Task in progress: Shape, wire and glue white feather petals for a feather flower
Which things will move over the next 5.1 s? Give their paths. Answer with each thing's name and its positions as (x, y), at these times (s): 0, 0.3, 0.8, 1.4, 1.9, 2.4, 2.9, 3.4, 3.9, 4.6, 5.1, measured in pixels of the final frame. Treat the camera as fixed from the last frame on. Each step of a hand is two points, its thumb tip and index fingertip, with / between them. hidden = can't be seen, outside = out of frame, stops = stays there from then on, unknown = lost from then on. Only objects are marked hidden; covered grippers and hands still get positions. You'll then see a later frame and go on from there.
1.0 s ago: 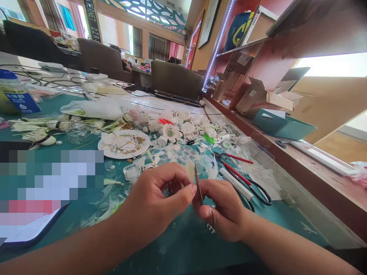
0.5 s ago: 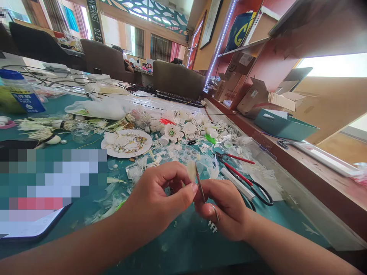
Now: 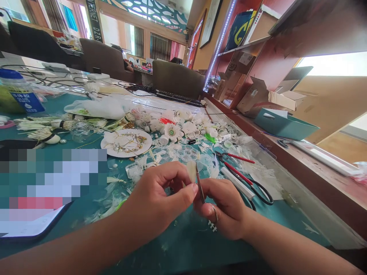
white feather petal: (192, 170) (192, 171) (192, 170) (192, 172) (192, 171) (191, 169) (190, 168) (190, 164) (188, 160) (194, 170) (199, 175)
small metal scissors: (202, 192) (201, 191) (202, 190) (202, 191) (202, 191) (202, 188) (203, 188) (203, 189) (209, 200) (221, 211) (218, 201)
left hand: (195, 185)/(191, 198) (195, 185)/(191, 199) (194, 184)/(190, 199) (196, 187)/(190, 201) (195, 187)/(190, 200) (195, 183)/(192, 197) (194, 182)/(190, 194) (192, 176)/(187, 185) (189, 171)/(184, 179) (195, 178)/(188, 189) (197, 186)/(191, 198)
right hand: (202, 215)/(204, 212) (202, 215)/(204, 212) (202, 213)/(206, 211) (202, 215)/(203, 211) (204, 213)/(204, 211) (205, 210)/(203, 210) (203, 207)/(202, 209) (203, 208)/(200, 207) (218, 230)/(208, 224) (232, 262)/(207, 231) (233, 225)/(214, 229)

